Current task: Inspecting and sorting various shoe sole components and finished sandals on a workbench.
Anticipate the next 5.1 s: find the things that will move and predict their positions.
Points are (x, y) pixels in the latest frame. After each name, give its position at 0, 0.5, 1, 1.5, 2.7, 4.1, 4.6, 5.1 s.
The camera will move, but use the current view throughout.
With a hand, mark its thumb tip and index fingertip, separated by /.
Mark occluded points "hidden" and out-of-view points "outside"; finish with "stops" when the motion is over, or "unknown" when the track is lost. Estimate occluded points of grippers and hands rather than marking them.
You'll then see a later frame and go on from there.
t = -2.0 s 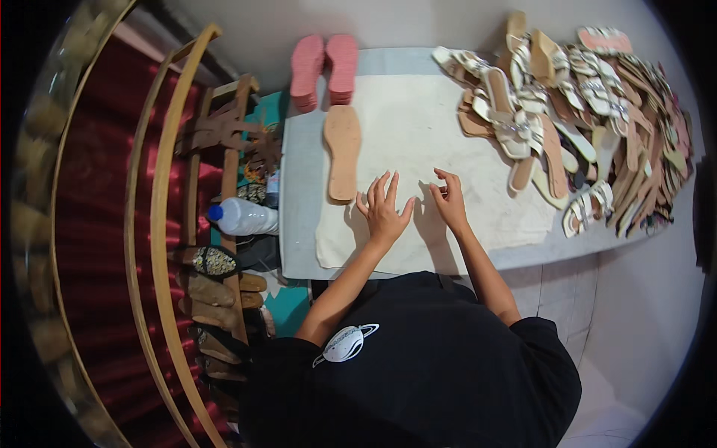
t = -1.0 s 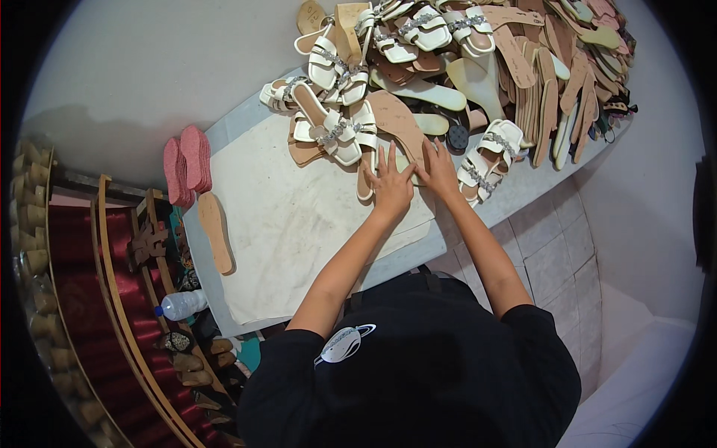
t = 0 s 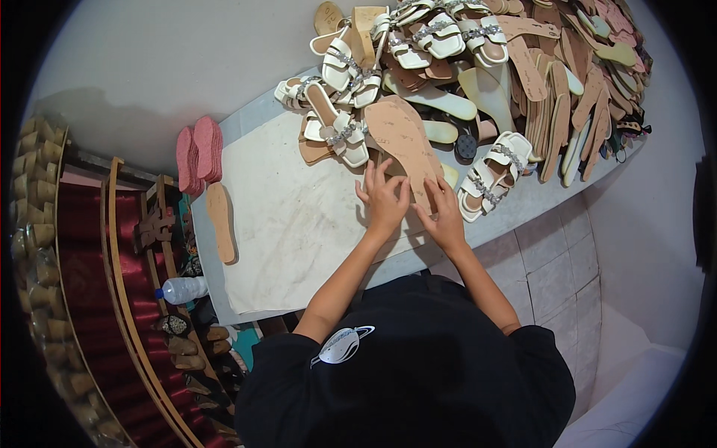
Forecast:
tan printed insole: (408, 149) (331, 192) (275, 215) (244, 237) (217, 225) stops
left hand: (409, 184)/(407, 183) (340, 216)/(339, 218) (295, 239)/(295, 242) (258, 258)/(258, 259) (232, 250)/(232, 245) (255, 254)/(231, 249) (255, 255)/(227, 249) (265, 245)/(240, 233)
right hand: (417, 208)/(431, 180) (360, 250)/(355, 221) (322, 276)/(306, 262) (275, 269)/(255, 251) (238, 224)/(240, 201) (244, 215)/(246, 193) (243, 215)/(248, 197) (277, 227)/(274, 212)

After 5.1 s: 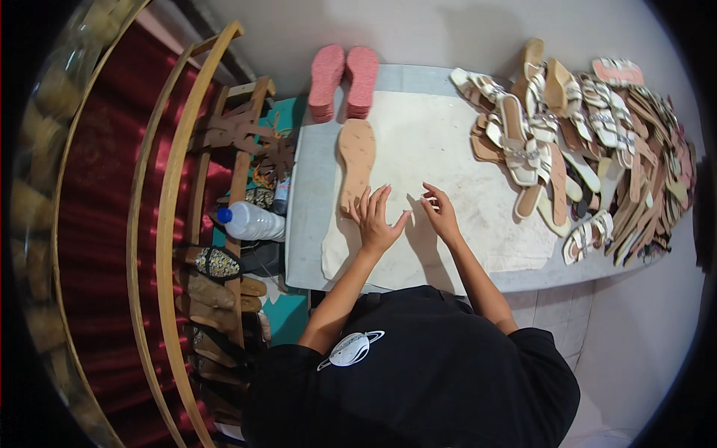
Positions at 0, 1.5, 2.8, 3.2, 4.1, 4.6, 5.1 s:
tan printed insole: (558, 183) (567, 190) (473, 197) (419, 211) (363, 168) (358, 159) (357, 163)
left hand: (408, 214)/(388, 189) (546, 218)/(548, 198) (452, 215)/(450, 207) (402, 226)/(403, 218) (358, 183)/(357, 177) (377, 218)/(333, 192) (375, 213)/(343, 193)
right hand: (422, 201)/(424, 185) (548, 225)/(564, 208) (475, 273)/(456, 253) (434, 233)/(413, 210) (379, 177)/(387, 153) (372, 168)/(380, 145) (371, 170)/(378, 147)

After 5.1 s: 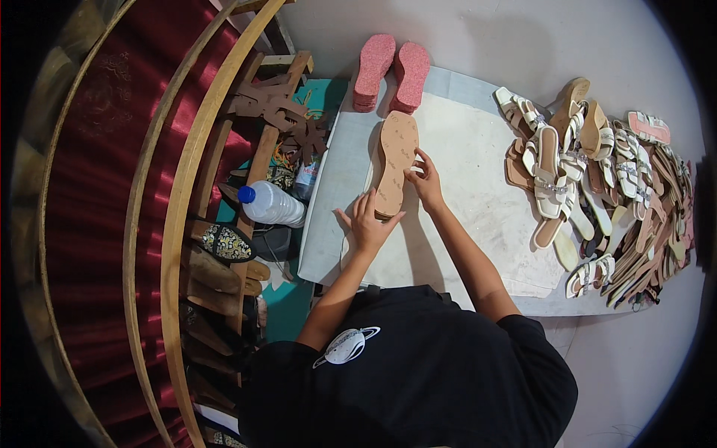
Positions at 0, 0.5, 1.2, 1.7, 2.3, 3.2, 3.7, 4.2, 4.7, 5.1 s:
left hand: (402, 216)/(373, 190) (401, 217)/(371, 190) (404, 216)/(374, 190) (480, 214)/(484, 197) (573, 236)/(584, 216) (579, 194)/(581, 177) (581, 184)/(588, 177) (594, 179)/(603, 172) (602, 168)/(620, 173) (601, 159)/(613, 159)
right hand: (405, 172)/(415, 149) (404, 172)/(417, 147) (410, 172)/(415, 153) (496, 220)/(500, 207) (579, 238)/(583, 230) (594, 196)/(598, 183) (602, 191)/(602, 178) (608, 186)/(611, 174) (601, 184)/(603, 174) (613, 190)/(616, 180)

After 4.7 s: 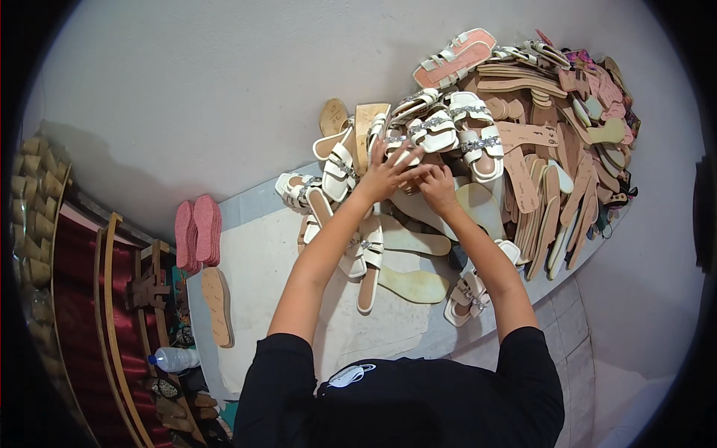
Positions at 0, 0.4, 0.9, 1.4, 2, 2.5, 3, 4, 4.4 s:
tan printed insole: hidden hidden (419, 209) (395, 255) (400, 257) (411, 265) (342, 279) (242, 335) (208, 334)
bunch of tan printed insoles: hidden (422, 175) (454, 204) (424, 265) stops
left hand: (402, 172)/(423, 158) (406, 157)/(422, 142) (408, 168)/(421, 156) (408, 311)/(412, 275) (411, 295)/(409, 278) (409, 293)/(407, 286) (338, 305)/(342, 300) (238, 351)/(240, 344) (209, 352)/(210, 348)
right hand: (422, 184)/(415, 172) (435, 180)/(429, 167) (450, 249)/(446, 240) (421, 318)/(411, 312) (414, 316)/(428, 293) (409, 320)/(423, 296) (371, 352)/(354, 340) (250, 353)/(230, 341) (211, 305)/(198, 288)

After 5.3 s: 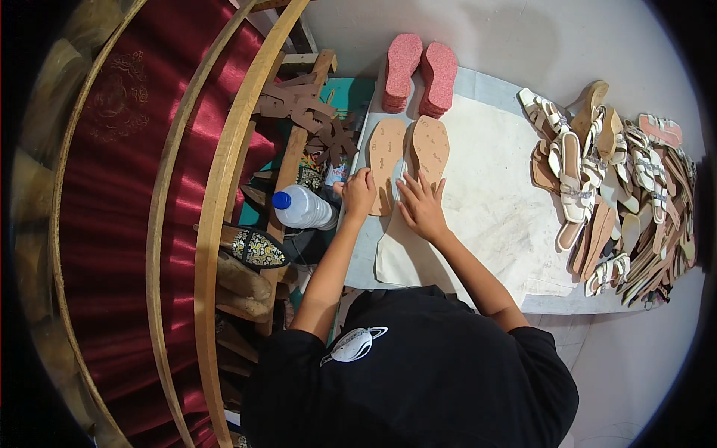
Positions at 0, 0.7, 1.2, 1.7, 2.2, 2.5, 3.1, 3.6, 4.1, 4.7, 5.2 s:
tan printed insole: hidden hidden hidden hidden hidden hidden (596, 232) (596, 239) (590, 253) (557, 247) (452, 206)
left hand: (370, 175)/(369, 172) (387, 208)/(379, 185) (391, 202)/(382, 181) (454, 236)/(457, 219) (540, 271)/(549, 258) (563, 280)/(581, 264) (575, 265)/(586, 249) (574, 248)/(573, 238) (563, 259)/(562, 249) (534, 261)/(536, 250) (435, 235)/(434, 224)
right hand: (401, 205)/(399, 182) (402, 220)/(398, 198) (405, 222)/(401, 199) (460, 244)/(461, 226) (542, 276)/(552, 262) (571, 280)/(582, 271) (584, 271)/(597, 265) (566, 292)/(581, 277) (582, 280)/(595, 262) (567, 239)/(561, 220) (481, 224)/(490, 198)

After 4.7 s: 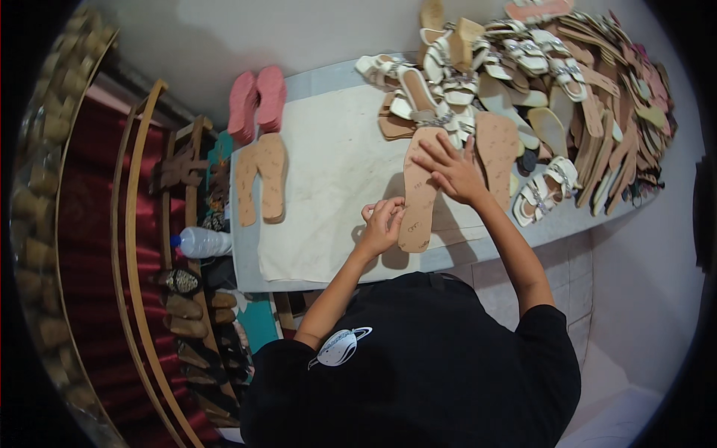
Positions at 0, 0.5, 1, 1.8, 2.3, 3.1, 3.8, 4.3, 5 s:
tan printed insole: (420, 188) (294, 197) (245, 193) (250, 182) stops
left hand: (402, 213)/(402, 202) (296, 227)/(294, 218) (245, 213)/(243, 207) (254, 201)/(246, 194) (268, 208)/(250, 194) (262, 207)/(246, 194) (390, 200)/(391, 183) (470, 209)/(480, 182) (477, 187)/(466, 163)
right hand: (432, 174)/(417, 158) (323, 202)/(321, 174) (266, 227)/(261, 202) (268, 221)/(264, 199) (269, 225)/(261, 203) (271, 229)/(260, 205) (395, 208)/(400, 185) (482, 210)/(493, 193) (474, 216)/(497, 193)

